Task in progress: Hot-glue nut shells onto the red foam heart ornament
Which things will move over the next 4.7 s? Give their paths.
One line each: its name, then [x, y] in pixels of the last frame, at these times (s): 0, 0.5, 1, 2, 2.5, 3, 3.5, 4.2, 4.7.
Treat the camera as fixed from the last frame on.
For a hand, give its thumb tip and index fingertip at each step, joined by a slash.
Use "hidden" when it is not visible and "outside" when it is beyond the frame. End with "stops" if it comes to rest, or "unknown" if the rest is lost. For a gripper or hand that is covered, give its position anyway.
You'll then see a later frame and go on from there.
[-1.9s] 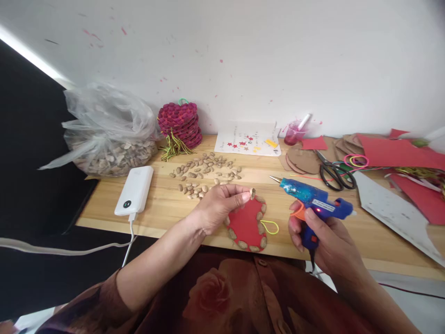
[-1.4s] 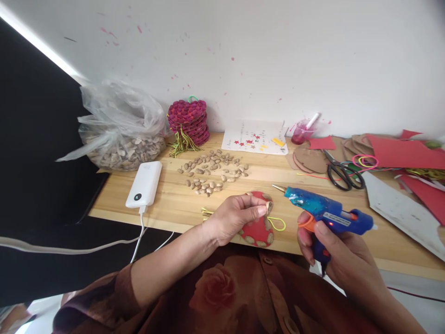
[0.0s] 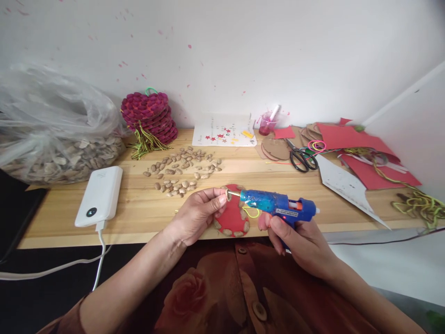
blue hot glue gun: [280, 206] [279, 205] [279, 205] [278, 203] [280, 202] [274, 207] [273, 208] [273, 206] [281, 184]
tan nut shell: [229, 195] [229, 195] [229, 195] [227, 194] [226, 192] [222, 190] [223, 189] [223, 190] [231, 185]
left hand: [232, 197]/[225, 203] [232, 197]/[226, 203] [232, 197]/[226, 204] [228, 195]/[224, 202] [228, 196]/[222, 202] [226, 193]/[219, 200] [226, 194]/[220, 199] [226, 193]/[219, 200] [229, 186]/[228, 185]
right hand: [271, 216]/[269, 232] [270, 214]/[267, 230] [270, 213]/[268, 230] [268, 211]/[266, 227] [270, 210]/[266, 224] [265, 217]/[264, 233] [264, 219]/[266, 235] [263, 217]/[266, 232] [274, 186]/[265, 197]

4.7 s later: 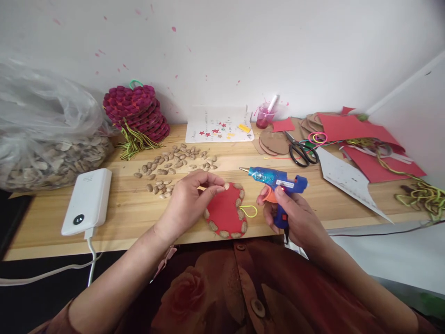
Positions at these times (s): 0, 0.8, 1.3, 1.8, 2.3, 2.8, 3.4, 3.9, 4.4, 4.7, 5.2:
blue hot glue gun: [280, 183] [263, 171] stops
left hand: [224, 186]/[223, 186] [221, 183]/[227, 188] [222, 182]/[226, 186] [221, 182]/[223, 186] [221, 181]/[227, 181] [221, 192]/[229, 182] [226, 197]/[228, 186] [227, 197]/[228, 186] [225, 197]/[227, 183] [215, 187]/[217, 184] [220, 187]/[219, 188]
right hand: [273, 186]/[263, 197] [253, 175]/[249, 181] stops

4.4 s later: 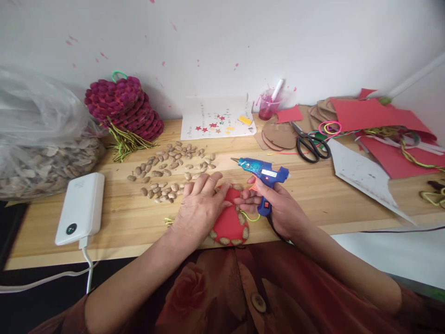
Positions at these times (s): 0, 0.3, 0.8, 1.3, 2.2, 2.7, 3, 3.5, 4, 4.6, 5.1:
blue hot glue gun: [264, 173] [264, 173] [264, 173] [264, 174] [264, 174] [264, 175] [274, 176] [286, 205] [277, 215] [275, 214] [274, 211]
tan nut shell: hidden [218, 190] [218, 189] [219, 188] [220, 189] [217, 189] [215, 190] [210, 191] [208, 198] [210, 201] [209, 201]
left hand: [225, 199]/[226, 184] [213, 189]/[215, 186] [218, 189]/[217, 189] [212, 186]/[215, 188] [219, 189]/[217, 191] [218, 188]/[215, 195] [216, 185]/[218, 188] [211, 194]/[207, 200] [209, 202]/[207, 205] stops
right hand: [253, 179]/[251, 183] [253, 178]/[251, 184] [253, 180]/[251, 185] [253, 181]/[251, 184] [254, 182]/[251, 185] [252, 182]/[251, 186] [265, 183]/[259, 185] [277, 220]/[261, 226] [265, 234]/[261, 243] [261, 232]/[262, 246] [261, 228]/[262, 243]

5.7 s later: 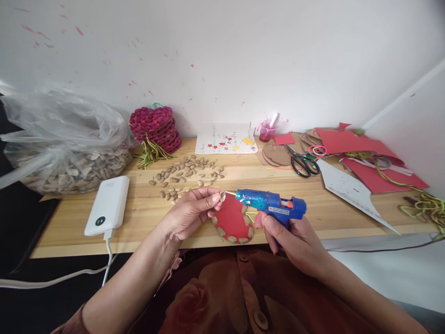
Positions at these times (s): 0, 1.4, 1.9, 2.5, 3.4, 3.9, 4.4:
blue hot glue gun: [272, 204] [270, 209] [270, 208] [273, 193] [264, 181] stops
tan nut shell: [222, 196] [220, 193] [220, 193] [221, 188] [230, 190] stops
left hand: [223, 196]/[221, 203] [221, 194]/[219, 195] [219, 194]/[219, 194] [224, 188]/[218, 188] [226, 190]/[228, 194] stops
right hand: [263, 215]/[266, 233] [262, 220]/[269, 242] [262, 218]/[269, 239] [264, 199]/[263, 216] [256, 186]/[252, 192] stops

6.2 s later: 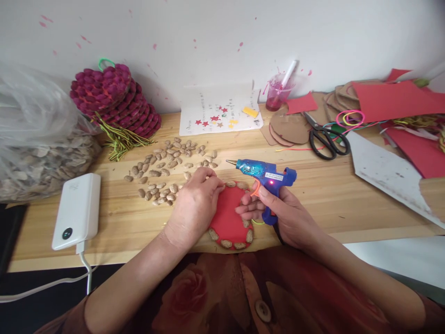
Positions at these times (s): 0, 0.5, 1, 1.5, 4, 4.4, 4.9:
blue hot glue gun: [268, 175] [268, 176] [267, 175] [267, 176] [279, 177] [282, 179] [305, 177]
left hand: [218, 184]/[223, 188] [215, 184]/[223, 191] [210, 190]/[219, 176] [215, 213]/[233, 191] outside [213, 237]/[214, 216] [227, 254]/[233, 243]
right hand: [255, 187]/[253, 190] [255, 187]/[252, 191] [255, 189]/[253, 191] [256, 188]/[253, 190] [266, 185]/[266, 188] [270, 183]/[267, 187] [294, 180]/[285, 181]

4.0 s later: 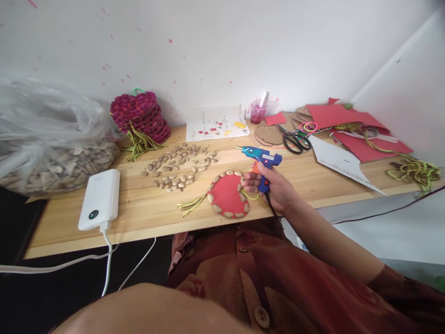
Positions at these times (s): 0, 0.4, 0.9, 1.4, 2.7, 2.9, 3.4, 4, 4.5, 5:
blue hot glue gun: [262, 158] [264, 159] [278, 155] [292, 163] [259, 168] [259, 159] [261, 160] [277, 163] stops
red foam heart ornament: [228, 195] [228, 195] [237, 196] [238, 197] [231, 204] [231, 204] [231, 206] [234, 208] [233, 200] [232, 190]
left hand: outside/[266, 325] [219, 208]/[219, 191] [231, 217]/[234, 208] [232, 219]/[234, 181] [220, 223]/[226, 209] [220, 223]/[224, 213] [223, 226]/[227, 218] [234, 185]/[234, 188] [230, 175]/[231, 178] [223, 169]/[228, 167]
right hand: [254, 163]/[255, 169] [257, 161]/[256, 168] [271, 155]/[267, 162] [280, 168]/[277, 174] [252, 174]/[251, 176] [252, 167]/[250, 167] [254, 169]/[251, 171] [267, 169]/[266, 174] stops

